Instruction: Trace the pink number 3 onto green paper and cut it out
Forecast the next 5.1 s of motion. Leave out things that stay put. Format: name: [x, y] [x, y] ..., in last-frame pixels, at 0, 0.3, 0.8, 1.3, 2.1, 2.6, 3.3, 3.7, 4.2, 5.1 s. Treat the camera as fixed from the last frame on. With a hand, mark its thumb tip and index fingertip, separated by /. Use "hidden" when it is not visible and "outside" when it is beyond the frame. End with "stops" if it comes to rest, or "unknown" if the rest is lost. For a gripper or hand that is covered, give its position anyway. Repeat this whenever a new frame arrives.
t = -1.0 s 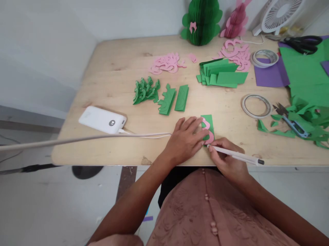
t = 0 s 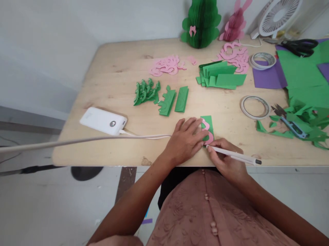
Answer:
white pen with black tip: [233, 154] [234, 155] [235, 154] [233, 155] [240, 156] [235, 156] [235, 158] [237, 159] stops
right hand: [210, 147]/[210, 148] [211, 147]/[211, 149] [211, 147]/[210, 149] [210, 147]/[209, 149] [214, 147]/[215, 150] [211, 147]/[212, 149] [213, 148]/[212, 150] [214, 148]/[213, 150] [215, 147]/[215, 150] [218, 147]/[217, 149]

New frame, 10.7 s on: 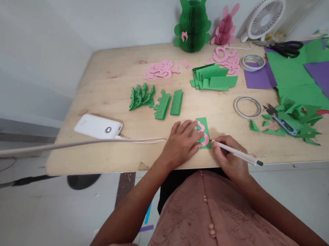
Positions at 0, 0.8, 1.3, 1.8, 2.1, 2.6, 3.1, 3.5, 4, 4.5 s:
white pen with black tip: [236, 152] [235, 152] [243, 157] [225, 165] [224, 165] [224, 164] [220, 154] [218, 156] stops
right hand: [215, 143]/[215, 145] [214, 142]/[214, 143] [218, 144]/[216, 140] [213, 148]/[207, 137] [213, 147]/[207, 137] [213, 147]/[208, 138] [210, 138]/[202, 129] stops

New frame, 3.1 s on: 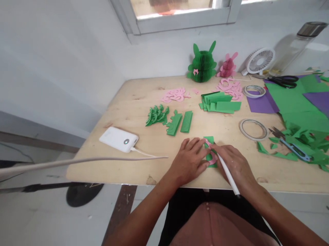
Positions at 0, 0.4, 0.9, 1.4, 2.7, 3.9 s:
left hand: [209, 163]/[210, 152] [209, 163]/[210, 150] [209, 162]/[208, 148] [208, 163]/[210, 151] [205, 165]/[208, 152] [202, 166]/[209, 151]

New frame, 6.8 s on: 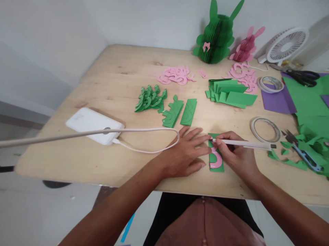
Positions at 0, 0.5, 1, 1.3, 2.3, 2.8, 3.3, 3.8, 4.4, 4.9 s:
right hand: [216, 140]/[216, 142] [218, 140]/[218, 142] [217, 140]/[217, 143] [216, 140]/[217, 142] [219, 141]/[219, 144] [220, 141]/[220, 145] [220, 142]/[221, 146] stops

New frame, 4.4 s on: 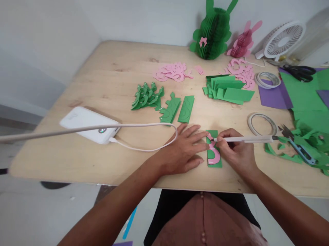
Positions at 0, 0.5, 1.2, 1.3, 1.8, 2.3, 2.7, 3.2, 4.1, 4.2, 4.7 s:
white pen with black tip: [245, 139] [246, 139] [244, 143] [245, 142] [245, 142] [245, 146] [243, 150] [247, 141] [242, 141] stops

